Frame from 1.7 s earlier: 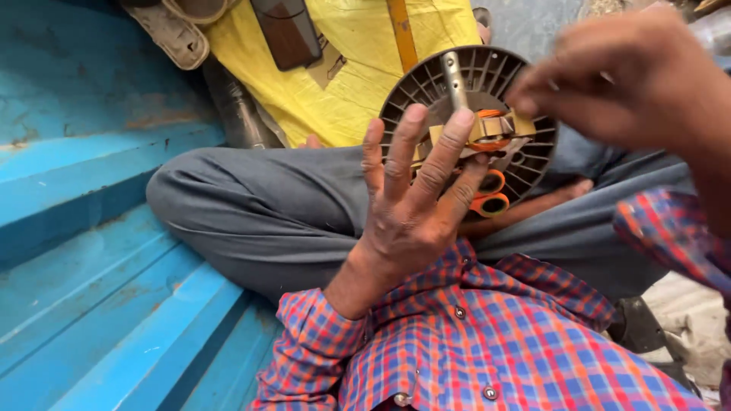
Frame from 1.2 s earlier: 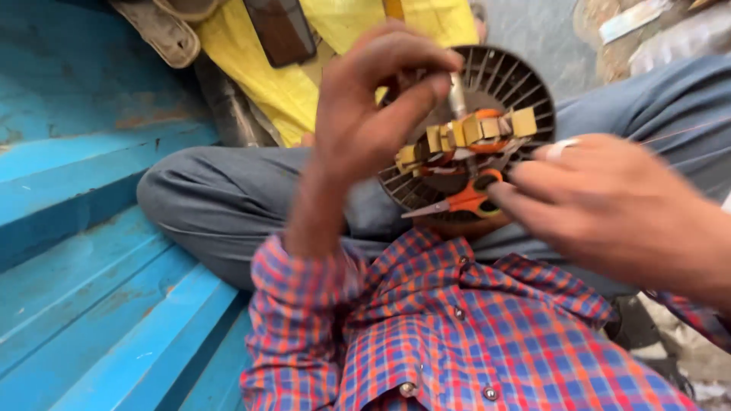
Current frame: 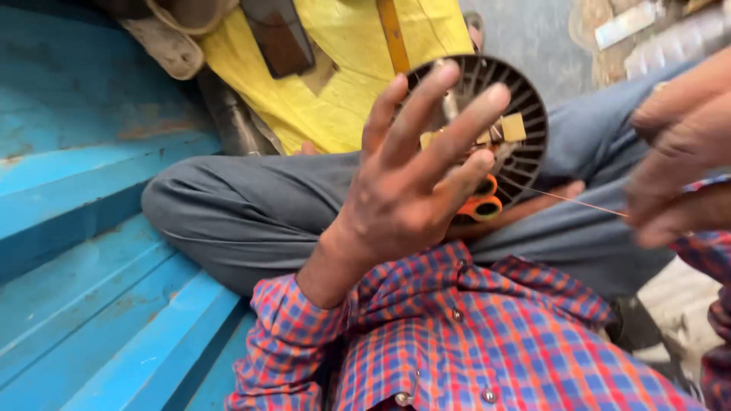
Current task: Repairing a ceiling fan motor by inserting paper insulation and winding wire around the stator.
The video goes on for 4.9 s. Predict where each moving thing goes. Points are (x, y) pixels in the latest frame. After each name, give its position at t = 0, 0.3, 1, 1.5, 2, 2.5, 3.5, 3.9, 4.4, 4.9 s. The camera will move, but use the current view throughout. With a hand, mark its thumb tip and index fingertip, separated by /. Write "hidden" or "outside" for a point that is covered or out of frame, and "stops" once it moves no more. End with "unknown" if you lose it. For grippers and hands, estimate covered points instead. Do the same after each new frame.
fan motor stator with metal shaft: (471, 137) (474, 138) (466, 139) (446, 139) (462, 125) (488, 124) (467, 146) (446, 146) (430, 165) (433, 145)
thin copper wire: (577, 202) (487, 112) (474, 106) hidden hidden hidden (688, 155) (556, 138) (450, 125) hidden
left hand: (479, 170)/(479, 157) (478, 164)/(489, 144) (483, 122)/(478, 116) (467, 171)/(470, 153) (446, 126)/(451, 116) (463, 89)/(463, 76) (459, 129)/(462, 113) (444, 78)/(429, 71) (444, 170)/(432, 153) (484, 191)/(470, 169)
right hand: (630, 189)/(620, 169) (488, 63)/(496, 55) (475, 64)/(484, 51) (514, 99)/(511, 92) (542, 182)/(510, 167) (522, 190)/(504, 177) (530, 212)/(497, 194) (478, 32)/(482, 22) (449, 92)/(449, 82) (529, 168)/(511, 157)

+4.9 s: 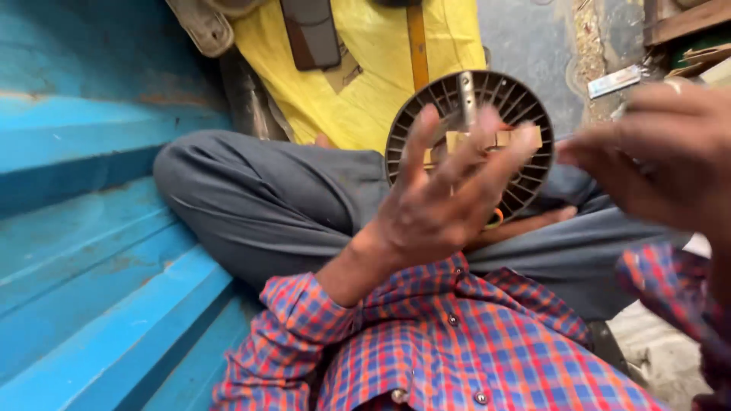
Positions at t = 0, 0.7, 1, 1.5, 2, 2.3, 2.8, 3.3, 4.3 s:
fan motor stator with metal shaft: (477, 142) (477, 153) (482, 149) (499, 145) (486, 152) (489, 151) (486, 146) (486, 157) (506, 117)
left hand: (519, 193)/(508, 171) (475, 123)/(475, 111) (496, 173)/(491, 157) (498, 155)/(529, 154) (483, 131)/(491, 120) (495, 151)/(497, 140) (514, 192)/(499, 171) (514, 109)/(493, 99) (505, 140)/(508, 133)
right hand: (562, 181)/(549, 166) (516, 180)/(516, 171) (512, 111)/(514, 102) (558, 187)/(543, 185) (524, 202)/(516, 193) (508, 91)/(510, 79) (556, 180)/(548, 165) (544, 54)/(560, 39) (562, 61)/(551, 25)

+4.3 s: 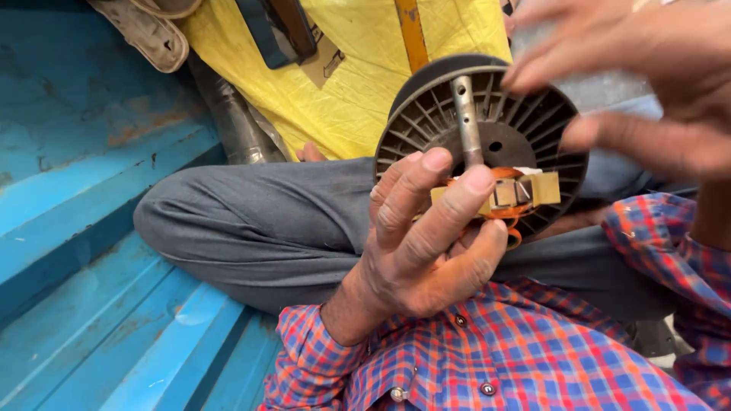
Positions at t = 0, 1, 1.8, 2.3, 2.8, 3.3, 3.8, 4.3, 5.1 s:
fan motor stator with metal shaft: (491, 194) (461, 227) (467, 227) (480, 284) (477, 235) (468, 228) (475, 277) (464, 259) (456, 273)
left hand: (492, 220)/(493, 223) (494, 195)/(488, 177) (480, 154)/(456, 146) (498, 297)/(497, 290) (480, 272)/(493, 250) (489, 176)/(480, 159) (494, 268)/(508, 265) (478, 286)/(491, 277) (505, 263)/(491, 246)
right hand: (566, 104)/(549, 55) (520, 220)/(525, 223) (505, 114)/(522, 109) (503, 144)/(518, 130) (567, 293)/(555, 273) (491, 137)/(510, 126) (508, 115)/(523, 102) (538, 192)/(537, 181) (512, 99)/(516, 79)

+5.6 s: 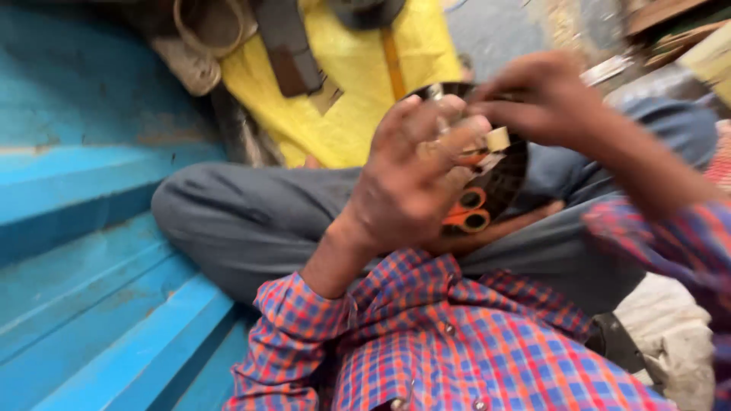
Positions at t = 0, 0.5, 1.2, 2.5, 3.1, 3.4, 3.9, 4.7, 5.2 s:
fan motor stator with metal shaft: (459, 146) (458, 138) (450, 138) (456, 147) (467, 121) (468, 127) (468, 134) (466, 123) (463, 145)
left hand: (472, 178)/(484, 163) (464, 164)/(484, 146) (469, 172)/(461, 154) (455, 168)/(462, 153) (467, 162)/(483, 134) (472, 164)/(493, 141) (460, 163)/(466, 124) (464, 134)/(473, 120) (469, 92)/(458, 84)
right hand: (496, 112)/(501, 101) (526, 175)/(509, 169) (520, 187)/(499, 175) (456, 130)/(450, 136) (480, 152)/(468, 107) (479, 146)/(474, 111) (506, 117)/(477, 118) (554, 205)/(502, 172) (488, 95)/(489, 97)

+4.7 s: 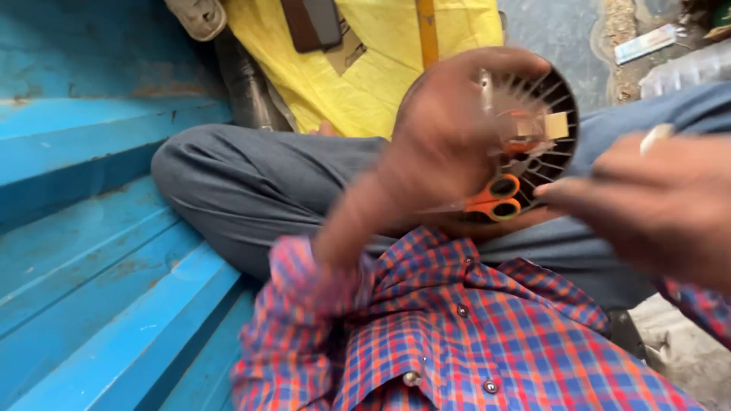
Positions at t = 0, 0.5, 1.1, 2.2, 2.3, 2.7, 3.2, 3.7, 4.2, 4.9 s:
fan motor stator with metal shaft: (512, 130) (501, 151) (489, 153) (494, 170) (501, 146) (499, 156) (493, 151) (471, 152) (491, 148) (495, 167)
left hand: (508, 143)/(521, 128) (518, 91)/(505, 80) (503, 83)/(498, 70) (526, 172)/(518, 161) (535, 101)/(518, 94) (516, 201)/(527, 183) (493, 148)/(507, 134) (489, 103)/(487, 89) (492, 195)/(492, 179) (517, 192)/(514, 180)
right hand: (594, 229)/(542, 187) (538, 96)/(540, 97) unknown

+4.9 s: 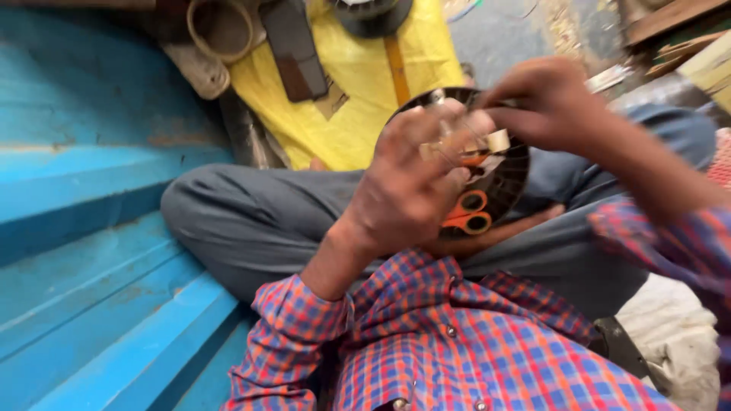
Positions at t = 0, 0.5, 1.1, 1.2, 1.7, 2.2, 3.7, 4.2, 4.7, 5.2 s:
fan motor stator with metal shaft: (459, 148) (469, 145) (464, 140) (458, 148) (472, 153) (481, 141) (454, 109) (455, 117) (461, 114) (466, 127)
left hand: (480, 168)/(476, 159) (479, 163)/(500, 166) (452, 142)/(465, 128) (477, 187)/(482, 171) (477, 181)/(464, 99) (472, 171)/(446, 101) (315, 21)/(308, 31) (317, 10)/(287, 19) (444, 142)/(451, 111) (442, 153)/(456, 136)
right hand: (492, 114)/(498, 104) (539, 183)/(526, 169) (516, 219)/(508, 211) (525, 194)/(518, 178) (497, 77)/(498, 77) (511, 151)/(486, 104) (458, 126)/(454, 91) (460, 141)/(450, 98) (467, 142)/(458, 103) (457, 155)/(457, 107)

